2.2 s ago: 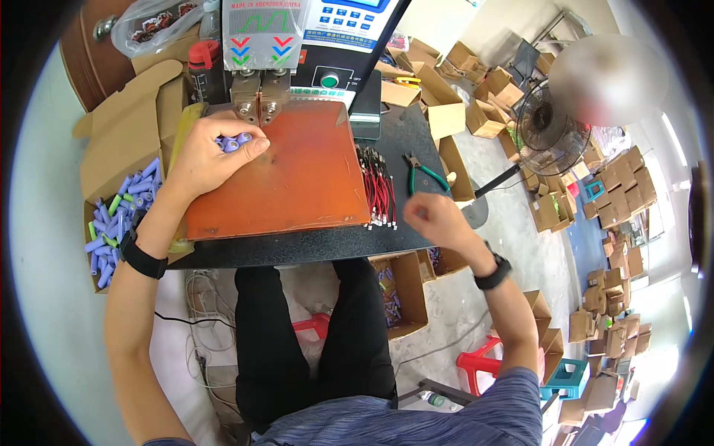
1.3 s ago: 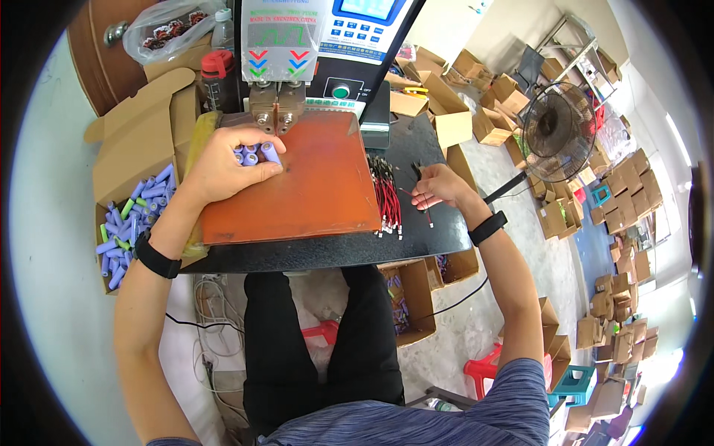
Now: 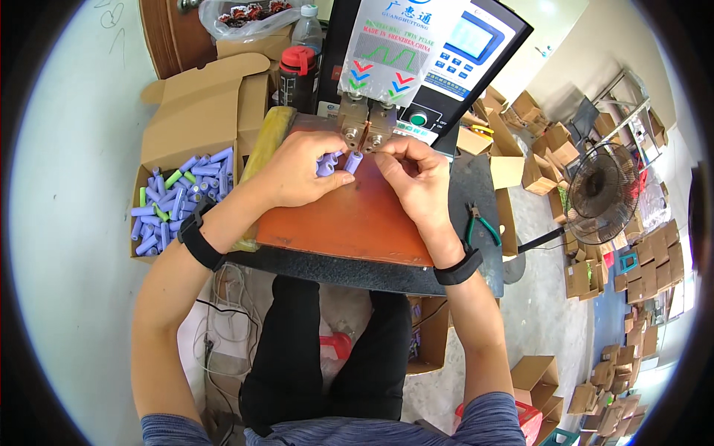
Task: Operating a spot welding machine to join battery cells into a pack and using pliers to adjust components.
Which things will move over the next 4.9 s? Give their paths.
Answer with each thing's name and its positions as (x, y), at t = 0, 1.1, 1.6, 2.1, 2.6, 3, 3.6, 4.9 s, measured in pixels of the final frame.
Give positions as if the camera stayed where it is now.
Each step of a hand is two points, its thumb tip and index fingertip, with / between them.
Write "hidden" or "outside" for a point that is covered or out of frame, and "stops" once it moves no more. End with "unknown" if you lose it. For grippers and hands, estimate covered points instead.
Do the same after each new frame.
red and black wire lead: (376, 154) (375, 156) (375, 150) (369, 169) (372, 162) (383, 165) (382, 167) hidden
left hand: (350, 182)/(343, 162) (348, 181)/(345, 163) (340, 165)/(337, 150) (353, 179)/(354, 167) (359, 176)/(349, 168) (359, 178)/(352, 164) (354, 179)/(353, 163) (345, 185)/(347, 164)
right hand: (377, 158)/(376, 154) (374, 162)/(374, 159) (381, 152)/(379, 148) (377, 156)/(382, 158) (371, 164)/(377, 165) (366, 164)/(373, 166) (365, 167)/(373, 167) (457, 255)/(461, 250)

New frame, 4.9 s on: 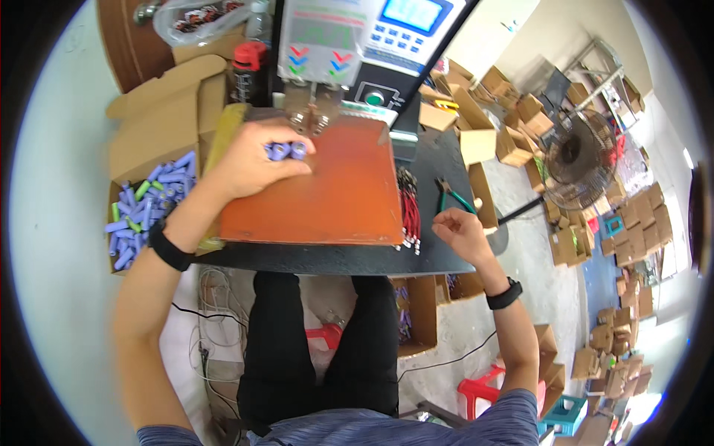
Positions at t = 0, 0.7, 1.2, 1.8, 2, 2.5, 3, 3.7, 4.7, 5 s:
handful of purple battery cells: (279, 151) (295, 148) (283, 145) (285, 142) (285, 143) (287, 144) (287, 145) (281, 138) (286, 153) (284, 153)
purple battery cell: (298, 151) (319, 147) (312, 146) (309, 142) (310, 144) (312, 146) (312, 149) (300, 158) (312, 151) (310, 151)
red and black wire lead: hidden (446, 206) (421, 163) (334, 135) (334, 135) (332, 140) (332, 141) (321, 147) (333, 165) (330, 166)
left hand: (306, 172)/(306, 150) (315, 162)/(307, 150) (307, 153)/(304, 142) (309, 154)/(306, 140) (309, 157)/(307, 142) (309, 158)/(310, 144) (309, 161)/(310, 143) (307, 138)/(313, 125) (312, 160)/(307, 157) (310, 161)/(307, 157)
right hand: (432, 232)/(436, 227) (446, 207)/(438, 204) (426, 170)/(424, 167) (335, 137)/(333, 134) (333, 142)/(329, 138) (330, 143)/(328, 136) (329, 145)/(328, 138) (332, 152)/(331, 141) (339, 144)/(342, 146) (338, 146)/(339, 146)

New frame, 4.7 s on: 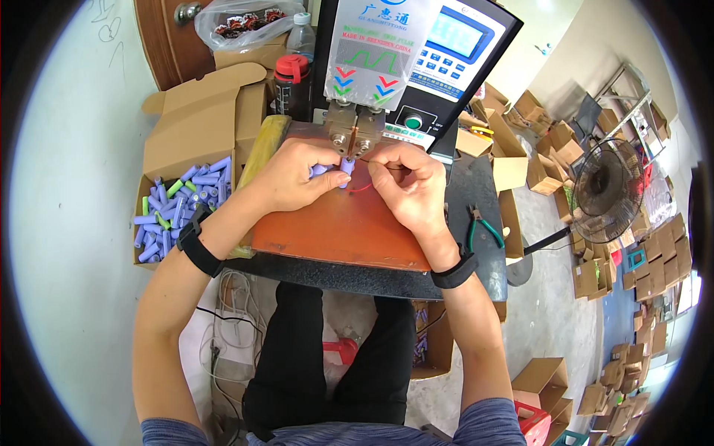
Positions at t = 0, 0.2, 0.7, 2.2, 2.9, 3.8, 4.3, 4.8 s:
red and black wire lead: hidden hidden hidden hidden (462, 253) (458, 191) (379, 156) (370, 171)
left hand: (345, 180)/(341, 176) (343, 181)/(341, 176) (344, 181)/(343, 176) (342, 183)/(324, 169) (332, 175)/(348, 167) (342, 184)/(346, 168) (342, 180)/(344, 164) (342, 180)/(341, 165)
right hand: (374, 166)/(376, 169) (372, 168)/(373, 168) (372, 167)/(371, 170) (501, 298)/(500, 294) (452, 239)/(461, 248) (471, 195)/(463, 193) (385, 159)/(385, 162) (356, 177)/(362, 163)

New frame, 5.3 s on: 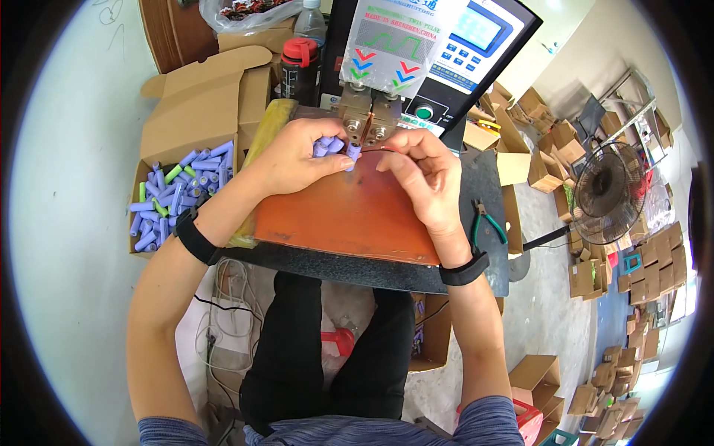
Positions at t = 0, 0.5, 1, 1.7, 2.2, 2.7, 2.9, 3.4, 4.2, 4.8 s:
handful of purple battery cells: (327, 146) (328, 147) (328, 150) (327, 150) (325, 153) (328, 160) stops
red and black wire lead: (377, 149) (379, 147) (374, 152) (399, 140) (371, 162) (384, 150) (381, 150) (375, 154) stops
left hand: (350, 165)/(350, 153) (349, 166)/(354, 152) (350, 170)/(350, 157) (350, 160)/(356, 139) (351, 167)/(355, 152) (357, 171)/(357, 161) (354, 171)/(355, 161) (351, 170)/(348, 161) stops
right hand: (391, 152)/(388, 148) (383, 154)/(382, 155) (377, 161)/(379, 157) (398, 149)/(406, 143) (371, 163)/(371, 155) (387, 154)/(389, 151) (385, 154)/(389, 150) (375, 160)/(378, 155) stops

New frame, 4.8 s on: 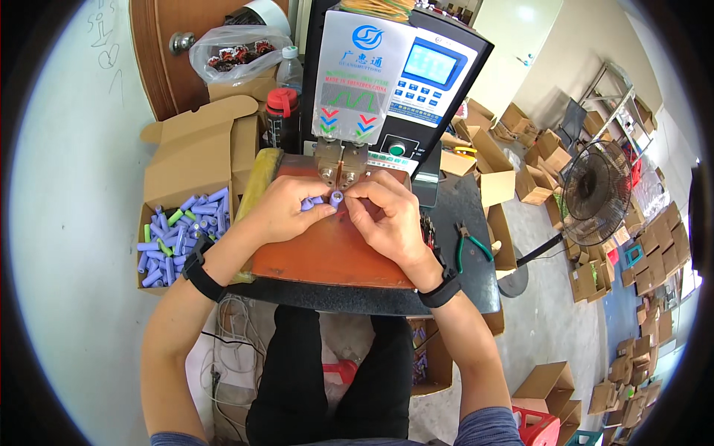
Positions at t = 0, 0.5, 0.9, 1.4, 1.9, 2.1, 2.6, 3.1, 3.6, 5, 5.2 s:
purple battery cell: (336, 200) (353, 197) (467, 270) hidden hidden hidden hidden hidden hidden hidden hidden
purple battery cell: hidden hidden hidden (326, 207) (329, 203) (329, 204) (334, 207) (335, 202) stops
red and black wire lead: (351, 196) (377, 191) (487, 260) hidden hidden hidden hidden hidden hidden hidden hidden
red and black wire lead: hidden hidden hidden hidden (444, 270) (445, 268) (445, 248) (457, 218) (363, 186) (368, 177) (365, 184)
right hand: (352, 199)/(352, 194) (371, 191)/(374, 193) (485, 263)/(484, 264) (438, 274)/(441, 273) (436, 259)/(445, 267) (434, 261)/(445, 271) (444, 260)/(442, 250) (462, 215)/(460, 218) (365, 184)/(362, 183) (372, 182)/(367, 175) (365, 184)/(361, 179)

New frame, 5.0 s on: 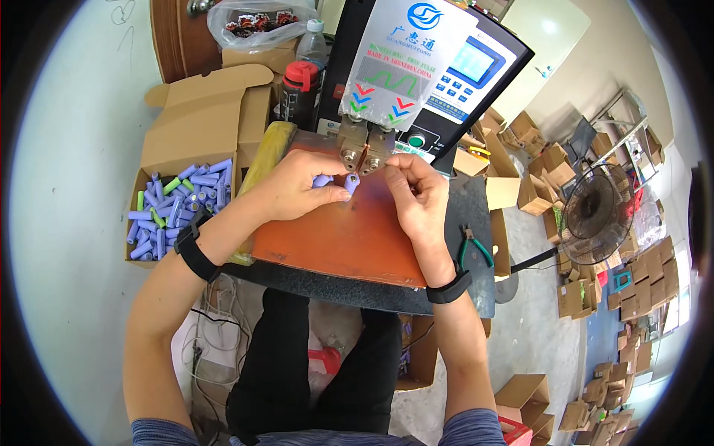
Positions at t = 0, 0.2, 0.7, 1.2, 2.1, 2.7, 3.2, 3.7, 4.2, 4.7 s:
red and black wire lead: (385, 166) (382, 173) (389, 185) (393, 186) (378, 169) (374, 175) (376, 176) (368, 184) (378, 180) (378, 182)
right hand: (389, 172)/(385, 163) (382, 173)/(378, 167) (375, 182)/(375, 180) (373, 183)/(372, 182) (377, 165)/(379, 157) (392, 160)/(389, 152) (397, 160)/(388, 150) (375, 181)/(374, 178) (366, 182)/(366, 179) (365, 184)/(366, 179)

